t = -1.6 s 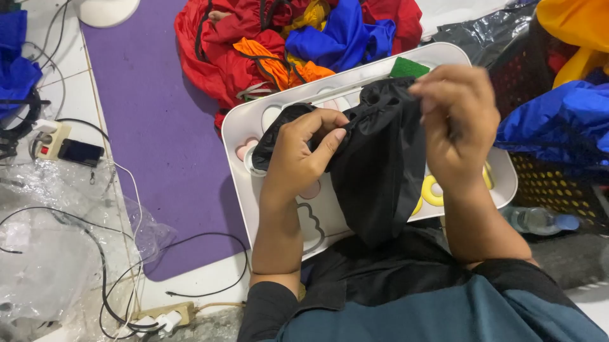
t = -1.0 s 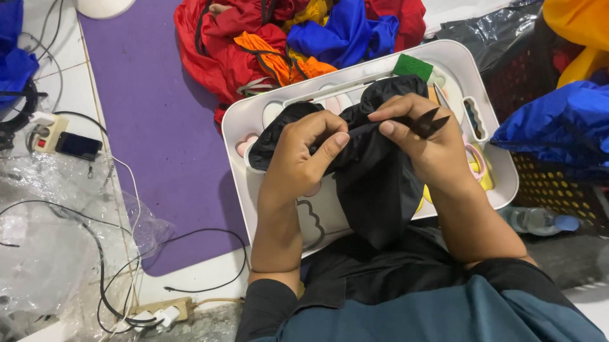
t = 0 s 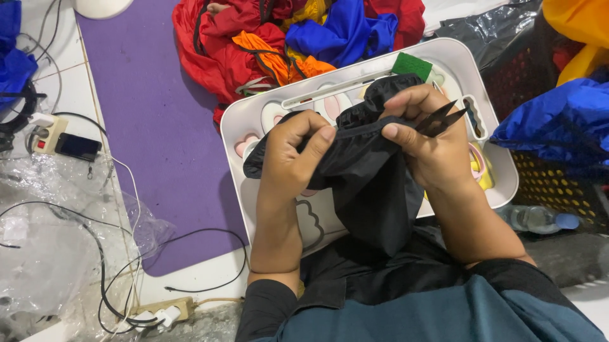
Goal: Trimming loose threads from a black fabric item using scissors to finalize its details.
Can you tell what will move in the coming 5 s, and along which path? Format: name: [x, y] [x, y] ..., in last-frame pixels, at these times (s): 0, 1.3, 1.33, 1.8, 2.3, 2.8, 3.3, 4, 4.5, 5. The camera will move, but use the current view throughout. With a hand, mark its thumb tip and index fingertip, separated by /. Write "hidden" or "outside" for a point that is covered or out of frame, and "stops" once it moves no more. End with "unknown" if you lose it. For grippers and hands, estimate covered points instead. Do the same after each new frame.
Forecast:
black thread snips: [438, 122] [415, 136] [414, 137] [423, 105] [386, 133] [375, 137] [388, 131] [375, 132] stops
left hand: [330, 124]/[335, 140] [362, 137]/[361, 134] [361, 136]/[359, 134] [347, 130]/[349, 126] [351, 136]/[351, 131] [348, 135]/[352, 132] [348, 132]/[358, 132] [363, 140]/[354, 128] [359, 123]/[355, 128] [359, 123]/[356, 130]
right hand: [383, 123]/[392, 99] [369, 130]/[372, 127] [367, 131]/[370, 128] [415, 128]/[406, 91] [391, 141]/[394, 120] [380, 144]/[382, 125] [397, 140]/[398, 122] [378, 138]/[383, 119] stops

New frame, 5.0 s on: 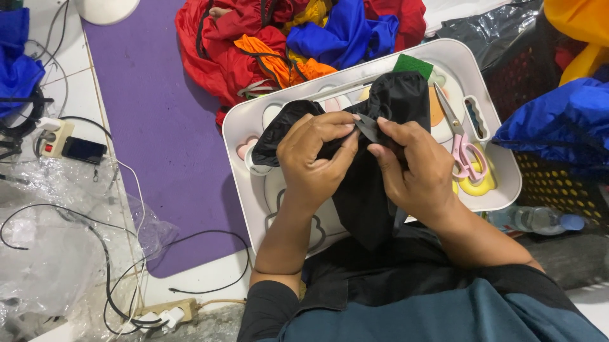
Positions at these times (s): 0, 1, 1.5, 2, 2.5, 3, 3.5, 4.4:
black fabric cover with elastic hem: [364, 166] [369, 161] [371, 163] [367, 163] [354, 164] [348, 169] [351, 137] [357, 137]
black thread snips: [371, 131] [428, 133] [425, 101] [422, 98] [400, 109] [376, 121] [409, 144] [447, 147]
left hand: [357, 125]/[354, 132] [366, 127]/[368, 123] [318, 125]/[317, 141] [302, 125]/[300, 149] [301, 128]/[303, 139] [315, 134]/[329, 126] [285, 118]/[293, 130] [304, 119]/[297, 132]
right hand: [380, 140]/[382, 122] [390, 138]/[407, 107] [399, 109]/[398, 105] [402, 109]/[400, 109] [401, 84]/[391, 73] [348, 108]/[354, 108] [403, 97]/[411, 108] [436, 119]/[444, 115]

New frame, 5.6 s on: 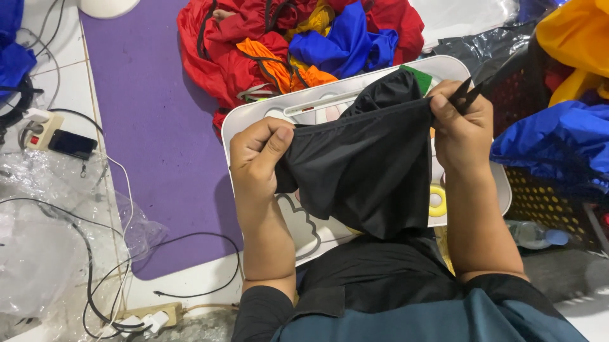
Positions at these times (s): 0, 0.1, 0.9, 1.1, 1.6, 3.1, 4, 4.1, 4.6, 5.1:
black thread snips: [463, 97] [458, 96] [419, 119] [406, 127] [441, 108] [421, 126] [443, 140] [424, 146] [447, 146] [472, 121]
left hand: [285, 122]/[298, 140] [287, 120]/[300, 139] [345, 132]/[346, 132] [345, 140]/[340, 138] [316, 126]/[316, 150] [315, 134]/[321, 155] [321, 140]/[336, 148] [329, 147]/[342, 147] [302, 130]/[313, 142] [294, 176]/[275, 174]
right hand: [434, 93]/[428, 103] [431, 93]/[427, 102] [371, 124]/[371, 105] [372, 127]/[374, 124] [405, 111]/[406, 114] [388, 127]/[386, 133] [401, 127]/[400, 123] [387, 130]/[391, 125] [450, 113]/[444, 119] [440, 91]/[438, 88]

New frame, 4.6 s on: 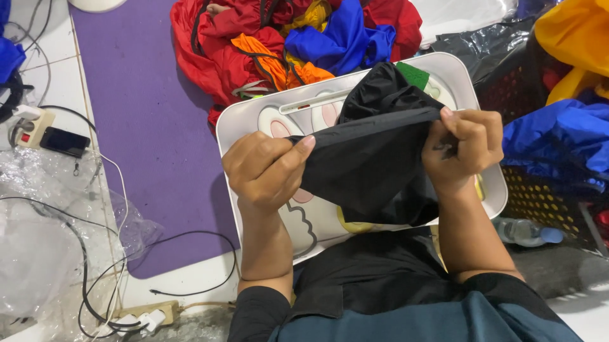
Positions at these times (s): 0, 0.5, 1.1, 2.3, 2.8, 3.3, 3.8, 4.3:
black fabric cover with elastic hem: [369, 150] [372, 150] [373, 136] [381, 141] [389, 131] [368, 145] [355, 150] [353, 149]
black thread snips: [447, 146] [476, 123] [435, 120] [462, 120] [456, 159] [462, 123] [469, 120] [463, 116]
left hand: [300, 131]/[311, 144] [292, 179]/[273, 176] [314, 113]/[318, 121] [319, 157]/[323, 169] [382, 165]/[386, 159] [335, 158]/[334, 172] [324, 158]/[328, 168] [321, 158]/[329, 163]
right hand: [451, 112]/[445, 119] [443, 92]/[441, 89] [408, 121]/[408, 121] [436, 126]/[433, 134] [415, 147]/[414, 132] [432, 129]/[431, 132] [438, 120]/[438, 123] [436, 119]/[437, 123]

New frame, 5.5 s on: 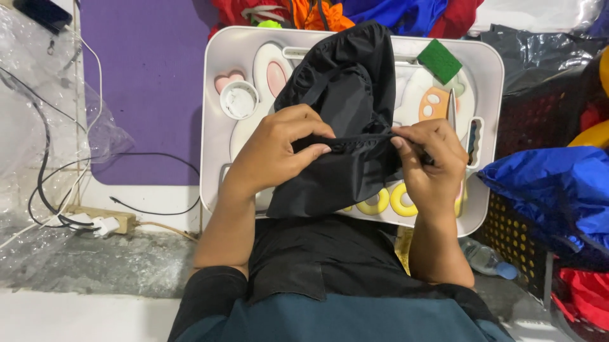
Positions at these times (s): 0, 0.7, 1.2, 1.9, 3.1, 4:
black fabric cover with elastic hem: [341, 123] [342, 123] [346, 126] [338, 147] [365, 113] [367, 117]
black thread snips: [422, 154] [425, 154] [441, 155] [462, 144] [450, 82] [454, 86]
left hand: [325, 148]/[335, 135] [331, 146]/[321, 142] [325, 142]/[332, 136] [306, 129]/[310, 134] [360, 79]/[360, 66] [346, 79]/[348, 97]
right hand: [395, 131]/[394, 126] [401, 136]/[403, 131] [416, 132]/[419, 128] [435, 120]/[439, 116] [406, 70]/[408, 68] [413, 78]/[409, 77]

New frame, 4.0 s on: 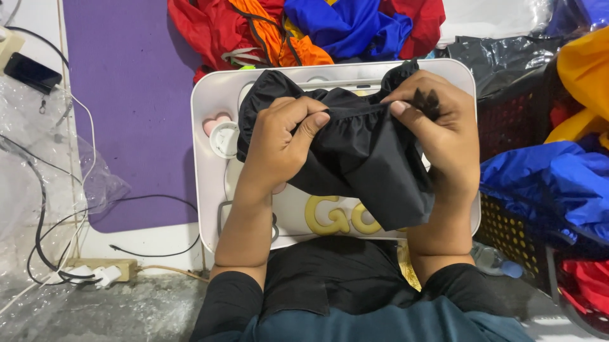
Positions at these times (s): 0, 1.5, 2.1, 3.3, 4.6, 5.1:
black thread snips: [426, 105] [360, 118] [353, 117] [373, 113] [358, 122] [387, 123]
left hand: [325, 111]/[330, 126] [332, 114]/[335, 102] [333, 113]/[335, 104] [334, 120]/[340, 112] [336, 124]/[341, 116] [351, 133]/[344, 123]
right hand: [388, 102]/[384, 101] [361, 126]/[365, 102] [354, 124]/[356, 105] [382, 120]/[376, 104] [363, 124]/[359, 108] [362, 127]/[364, 121]

